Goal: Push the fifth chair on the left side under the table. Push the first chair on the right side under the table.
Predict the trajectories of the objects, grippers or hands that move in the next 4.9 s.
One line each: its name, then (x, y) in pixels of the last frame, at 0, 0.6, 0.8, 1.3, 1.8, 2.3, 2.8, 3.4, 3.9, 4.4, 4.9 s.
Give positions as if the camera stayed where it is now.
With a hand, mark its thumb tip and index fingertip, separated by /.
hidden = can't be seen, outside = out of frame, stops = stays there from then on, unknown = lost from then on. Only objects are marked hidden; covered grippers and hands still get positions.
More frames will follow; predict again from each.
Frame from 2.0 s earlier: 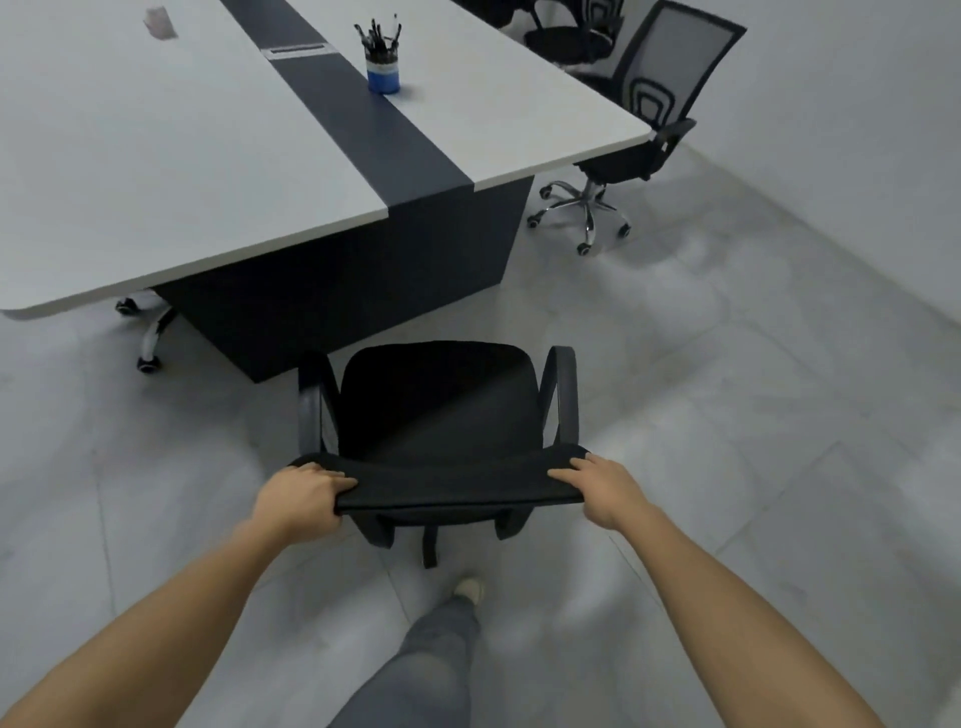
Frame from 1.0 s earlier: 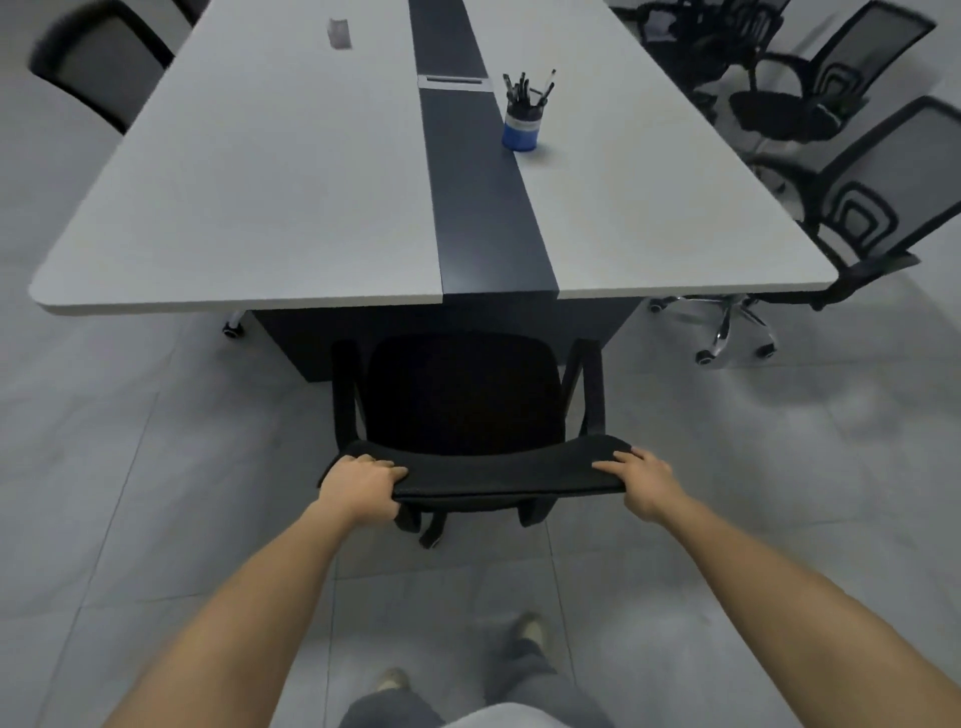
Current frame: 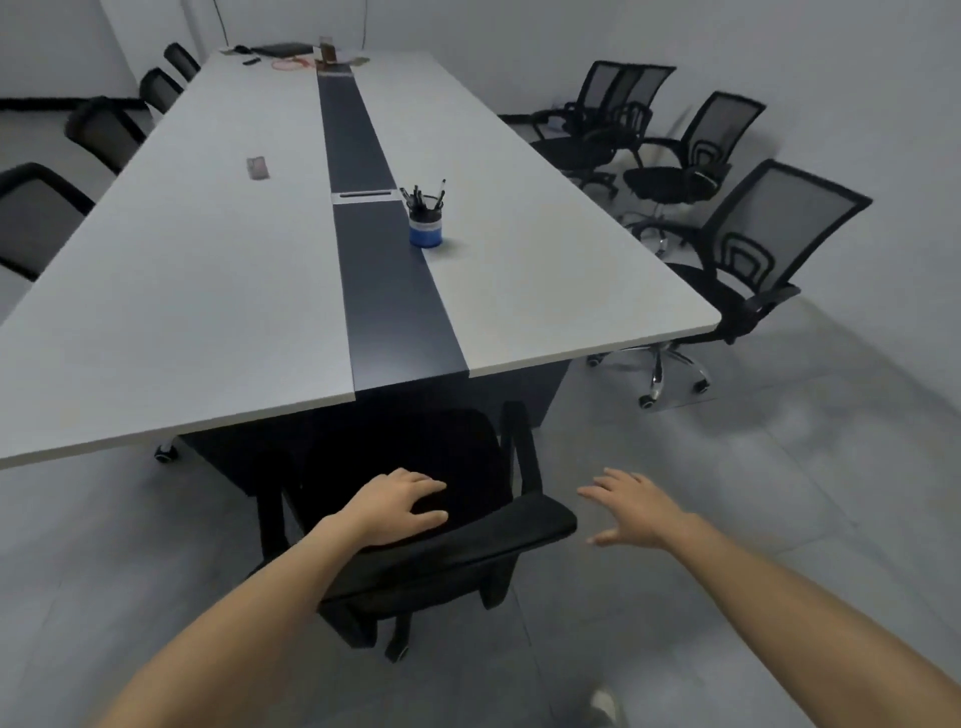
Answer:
black mesh office chair with chrome base: (728, 285) (728, 285) (728, 285) (728, 285) (728, 285) (728, 285) (707, 272) (709, 292) (695, 294) (637, 277) (600, 264)
left hand: (448, 510)/(446, 478) (755, 310)/(746, 300) (779, 284)/(768, 276) (817, 231)/(809, 227) (890, 200)/(881, 197) (876, 191)/(859, 186) (842, 198)/(817, 180) (857, 224)/(826, 216) (836, 222)/(811, 223) (756, 213)/(736, 212) (703, 200)/(688, 205)
right hand: (584, 536)/(577, 480) (941, 397)/(930, 356) outside outside outside outside (897, 175)/(881, 164) (815, 188)/(798, 190) (797, 190)/(783, 196) (742, 185)/(728, 190) (690, 162)/(677, 173)

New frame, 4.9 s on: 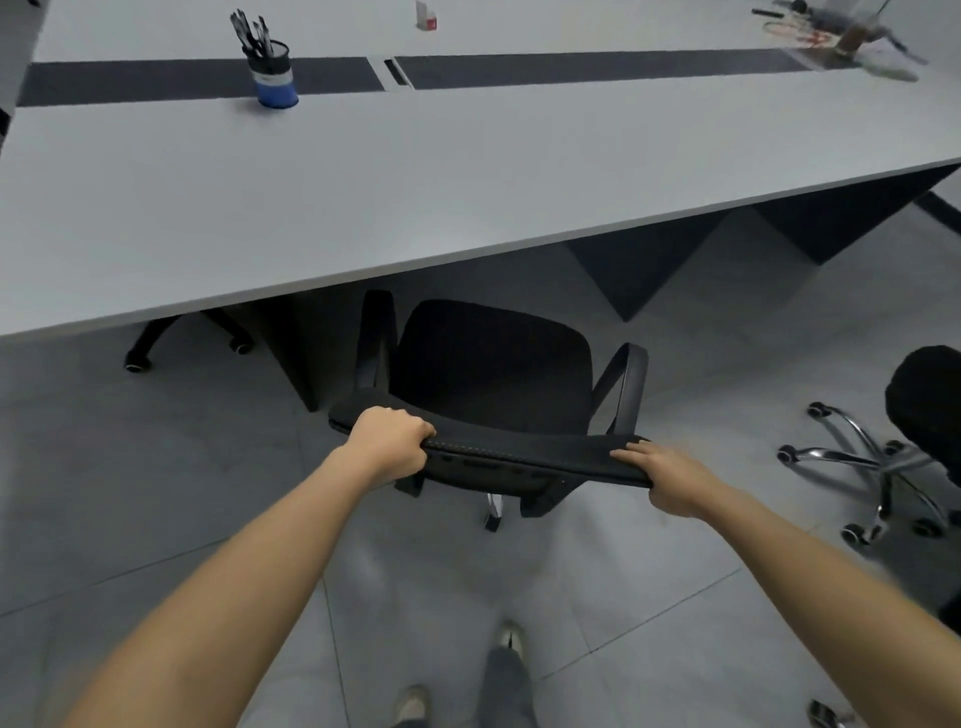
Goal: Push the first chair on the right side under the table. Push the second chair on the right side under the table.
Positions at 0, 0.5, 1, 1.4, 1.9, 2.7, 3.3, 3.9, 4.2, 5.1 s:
black mesh office chair with chrome base: (488, 413) (440, 381) (418, 356) (417, 346) (428, 348) hidden hidden hidden hidden hidden
left hand: (414, 442)/(433, 429) (417, 405)/(418, 386) (385, 348)/(386, 334) (374, 330)/(379, 322) (476, 306)/(464, 280) (939, 464)/outside outside outside outside outside
right hand: (660, 471)/(608, 440) (619, 374)/(574, 359) (575, 314)/(533, 306) (562, 295)/(542, 285) (652, 311)/(628, 279) outside outside outside outside outside

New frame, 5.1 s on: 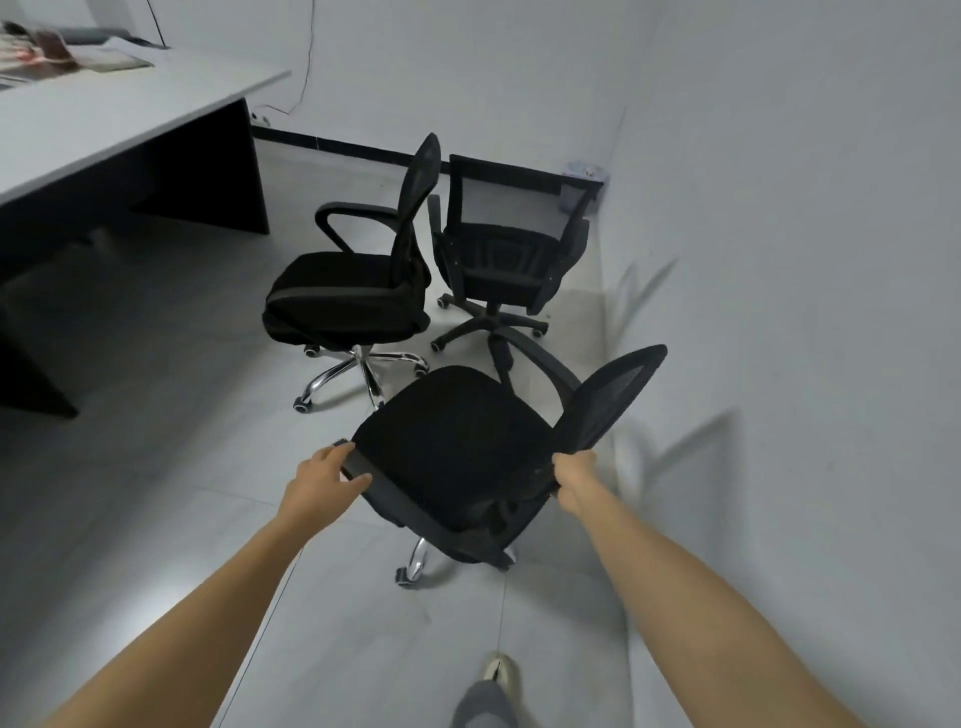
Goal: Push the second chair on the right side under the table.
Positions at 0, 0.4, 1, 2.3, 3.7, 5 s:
black mesh office chair with chrome base: (480, 458) (466, 497) (471, 519) (319, 546) outside outside
left hand: (366, 473)/(352, 439) (408, 581)/(412, 514) (461, 576)/(466, 575) (262, 628)/(270, 613) outside outside
right hand: (552, 464)/(560, 457) (468, 534)/(489, 529) (677, 538)/(643, 495) (465, 452)/(424, 469) (44, 345)/(9, 366) outside

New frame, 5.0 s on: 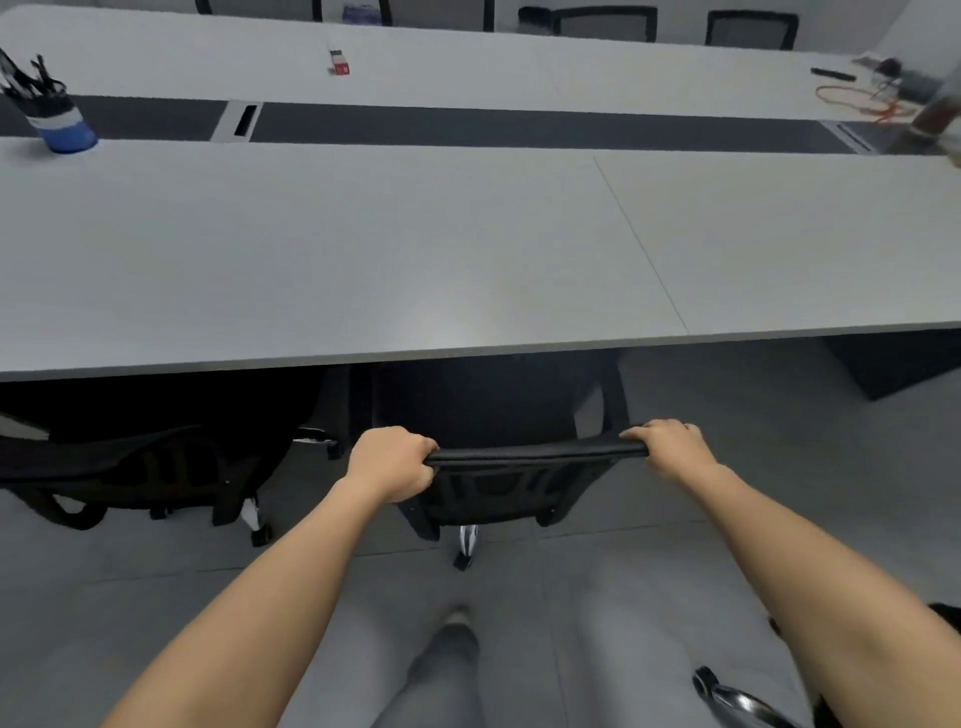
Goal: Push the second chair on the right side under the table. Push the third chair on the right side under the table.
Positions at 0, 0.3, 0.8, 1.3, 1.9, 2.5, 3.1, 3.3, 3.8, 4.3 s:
black mesh office chair with chrome base: (495, 443) (499, 429) (499, 430) (513, 437) (606, 439) stops
black mesh office chair with chrome base: (886, 683) (886, 683) (886, 683) (886, 683) (886, 683) (886, 683) outside outside outside outside
left hand: (436, 458)/(438, 448) (434, 416)/(436, 416) (435, 409)/(441, 408) (496, 427)/(515, 373) outside outside outside outside outside outside
right hand: (650, 444)/(619, 426) (649, 408)/(613, 393) (639, 415)/(638, 374) (767, 525)/(768, 462) outside unknown

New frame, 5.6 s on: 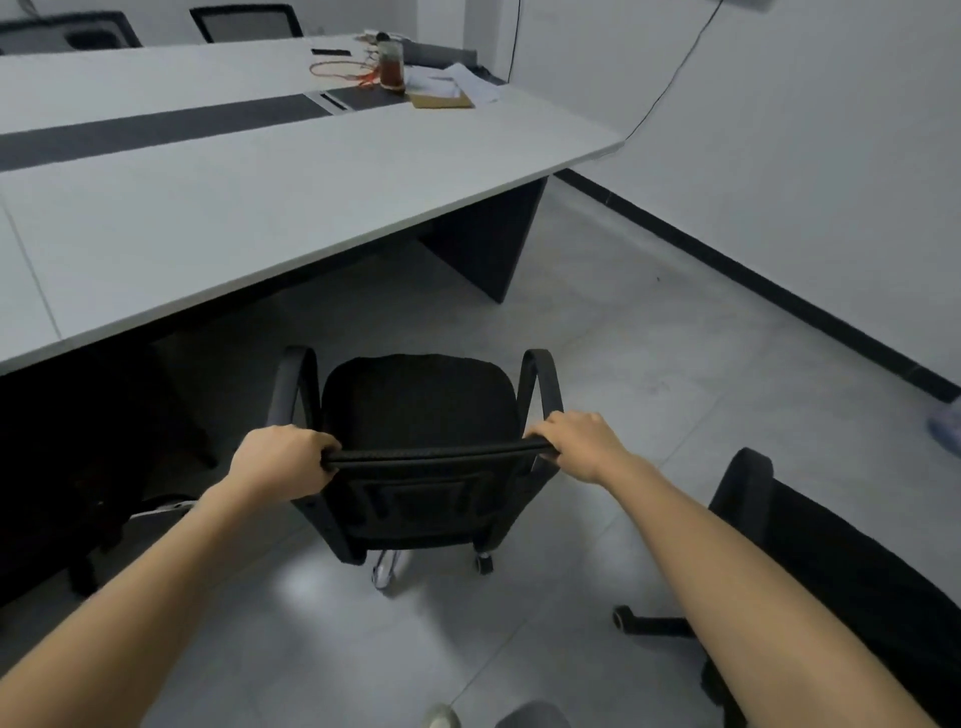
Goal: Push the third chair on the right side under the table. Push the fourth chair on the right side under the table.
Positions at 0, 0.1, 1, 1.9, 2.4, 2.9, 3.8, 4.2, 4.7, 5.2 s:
black mesh office chair with chrome base: (420, 458) (410, 446) (313, 370) (292, 364) (320, 356) stops
black mesh office chair with black base: (848, 585) (848, 585) (848, 585) (848, 585) (848, 585) (848, 585) (917, 675) (937, 691) outside outside
left hand: (334, 454)/(343, 450) (325, 434)/(331, 432) (214, 324)/(218, 322) (230, 307)/(221, 286) (459, 270)/(462, 248) (768, 505)/(784, 467) outside outside outside outside
right hand: (547, 444)/(525, 437) (530, 419)/(510, 414) (378, 281)/(364, 283) (373, 267)/(354, 235) (620, 327)/(634, 284) outside outside outside outside outside

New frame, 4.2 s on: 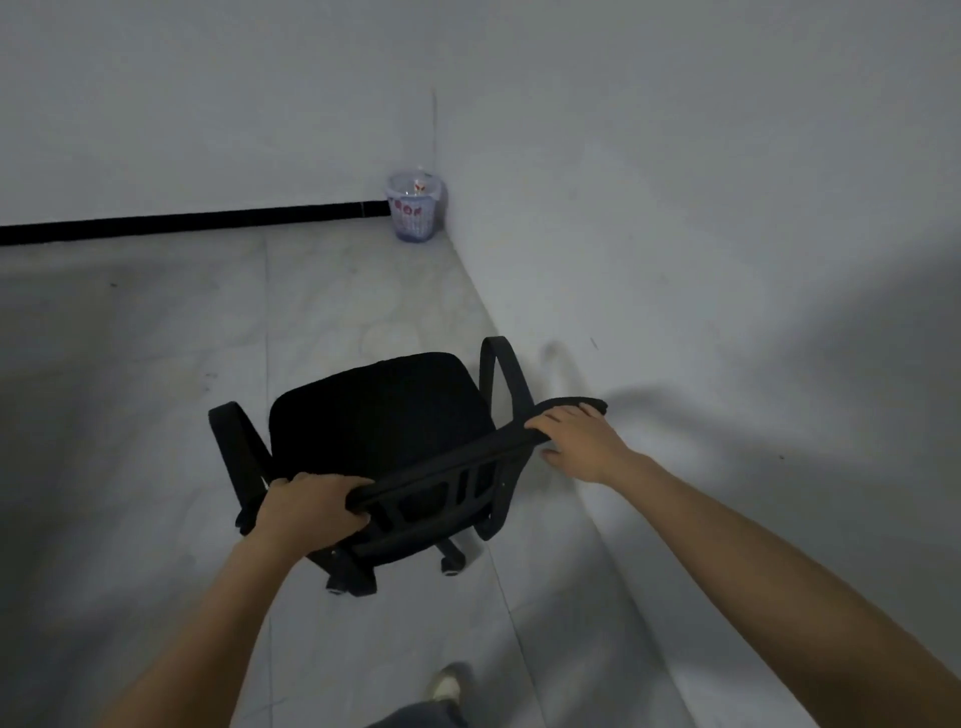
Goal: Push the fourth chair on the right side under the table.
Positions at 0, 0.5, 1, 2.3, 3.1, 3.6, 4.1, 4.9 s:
black mesh office chair with black base: (398, 458) (475, 480) (480, 450) (198, 296) outside outside outside outside
left hand: (366, 497)/(381, 471) (470, 530)/(456, 504) (481, 485)/(463, 484) (185, 313)/(178, 327) outside outside outside outside
right hand: (544, 447)/(526, 420) (595, 410)/(553, 414) (574, 355)/(538, 371) (245, 221)/(218, 244) outside outside outside outside

